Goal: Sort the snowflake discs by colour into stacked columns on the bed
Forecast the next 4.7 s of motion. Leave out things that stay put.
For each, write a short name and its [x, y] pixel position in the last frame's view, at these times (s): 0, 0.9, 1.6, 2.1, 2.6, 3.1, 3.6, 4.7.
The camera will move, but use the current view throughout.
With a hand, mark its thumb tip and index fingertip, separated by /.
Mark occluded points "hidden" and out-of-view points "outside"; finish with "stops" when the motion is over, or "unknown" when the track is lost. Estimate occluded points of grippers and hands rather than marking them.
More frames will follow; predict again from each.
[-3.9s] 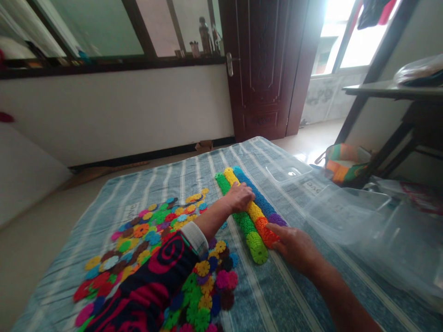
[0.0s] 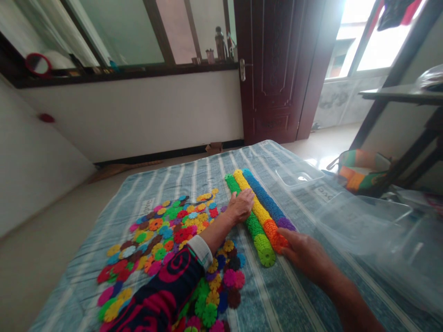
left hand: [252, 202]/[255, 197] [235, 198]/[241, 195] [246, 219]/[244, 204] [246, 220]/[247, 204] [216, 230]/[218, 214] [145, 246]/[151, 237] [135, 254]/[143, 246] [170, 249]/[174, 243]
right hand: [282, 248]/[274, 234] [282, 249]/[274, 234] [280, 240]/[274, 236] [281, 242]/[273, 237] [276, 239]/[272, 239] [217, 298]/[221, 311] [221, 294]/[219, 294] [213, 305]/[217, 319]

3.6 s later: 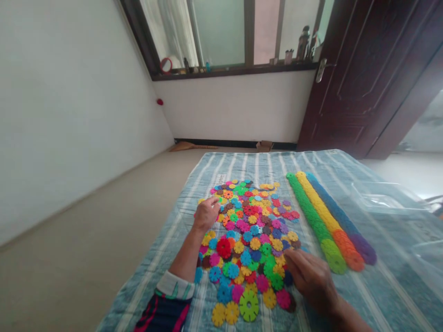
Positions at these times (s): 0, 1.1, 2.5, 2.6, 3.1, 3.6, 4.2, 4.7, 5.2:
orange snowflake disc: [227, 194] [227, 194] hidden hidden [296, 238] [359, 254] stops
left hand: [216, 203]/[220, 200] [238, 210]/[240, 207] [225, 197]/[229, 197] [229, 196]/[233, 196] [294, 241]/[296, 246] [287, 238]/[288, 236] [253, 210]/[254, 213] [235, 197]/[233, 198] [232, 194]/[233, 194]
right hand: [287, 259]/[281, 259] [281, 263]/[281, 274] [282, 263]/[280, 273] [283, 260]/[279, 266] [300, 241]/[296, 242] [367, 257]/[367, 263] [359, 260]/[358, 258] [352, 243]/[352, 247] [354, 239]/[351, 244]

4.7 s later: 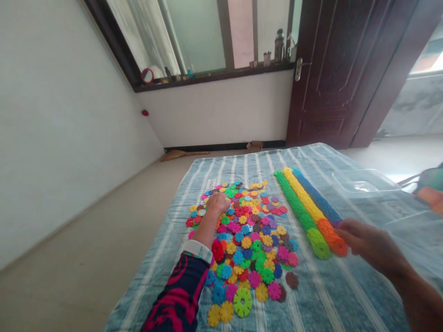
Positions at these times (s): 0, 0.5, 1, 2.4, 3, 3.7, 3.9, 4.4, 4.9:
lime green snowflake disc: hidden hidden [297, 248] [325, 248] stops
left hand: [227, 201]/[225, 202] [224, 198]/[225, 198] [289, 246]/[292, 250] [202, 213]/[200, 211] [193, 213]/[192, 214] [193, 216]/[192, 213] [194, 214]/[194, 211] [198, 214]/[199, 212] [205, 215]/[203, 212]
right hand: [335, 231]/[337, 235] [335, 227]/[335, 232] [307, 252]/[307, 255] [335, 248]/[338, 254] [331, 254]/[339, 263] [260, 242]/[258, 221] [251, 239]/[250, 221] [237, 251]/[234, 237] [222, 239]/[221, 239]

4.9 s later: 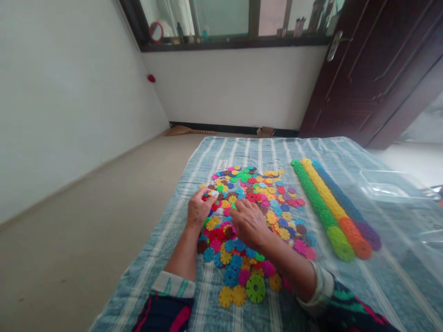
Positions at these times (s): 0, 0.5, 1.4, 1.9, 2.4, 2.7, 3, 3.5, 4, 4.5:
orange snowflake disc: hidden hidden [291, 214] [363, 242] [361, 244] [362, 244] [361, 242] [361, 248] stops
right hand: [234, 221]/[232, 221] [228, 215]/[228, 215] [298, 215]/[287, 216] [373, 241]/[360, 239] [372, 248]/[366, 233] [362, 248]/[361, 226] [363, 246]/[358, 231] [366, 246]/[364, 232] [307, 224]/[301, 220] [235, 217]/[236, 208]

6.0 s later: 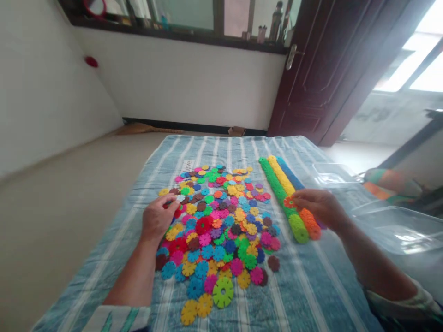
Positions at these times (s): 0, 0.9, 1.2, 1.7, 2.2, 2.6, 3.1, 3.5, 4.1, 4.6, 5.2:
orange snowflake disc: [290, 202] [316, 231] [315, 232] [318, 234] stops
large red snowflake disc: [204, 224] [204, 224] [204, 224] [204, 224] [204, 224] [204, 224] [204, 224] [203, 217] [206, 215] [207, 212] [206, 211]
left hand: [176, 202]/[177, 199] [178, 200]/[176, 196] [177, 200]/[176, 196] [178, 204]/[179, 200] [179, 205]/[180, 202] [178, 200]/[176, 199] [205, 218]/[200, 214] [208, 232]/[204, 228] [208, 227]/[207, 219] [208, 221]/[204, 220] [207, 217]/[208, 211]
right hand: [293, 199]/[289, 202] [323, 227]/[315, 224] [321, 234]/[316, 224] [317, 239]/[314, 229] [239, 250]/[239, 241] [230, 246]/[233, 239] [231, 243]/[232, 238] [229, 242]/[231, 238] [228, 241]/[231, 237] [227, 251]/[228, 249] [210, 294]/[216, 296]

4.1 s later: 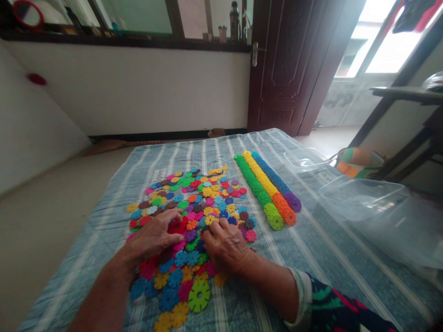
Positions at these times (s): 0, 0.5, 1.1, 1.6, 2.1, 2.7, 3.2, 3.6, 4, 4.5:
large lime green snowflake disc: [199, 295] [199, 295] hidden hidden hidden hidden [199, 300] [202, 288] [210, 268] [212, 260]
left hand: [182, 236]/[181, 228] [181, 231]/[177, 230] [180, 226]/[184, 219] [180, 224]/[182, 216] [180, 223]/[182, 214] [171, 215]/[174, 215] [151, 213]/[155, 212] [148, 211]/[151, 210] [169, 214]/[169, 209] [192, 219]/[195, 208]
right hand: [205, 246]/[208, 241] [204, 256]/[205, 255] [182, 306]/[190, 307] [186, 296]/[193, 296] [187, 291]/[193, 290] [188, 292]/[193, 290] [195, 285]/[195, 288] [201, 266]/[201, 269] [208, 250]/[210, 254] [211, 236]/[208, 233]

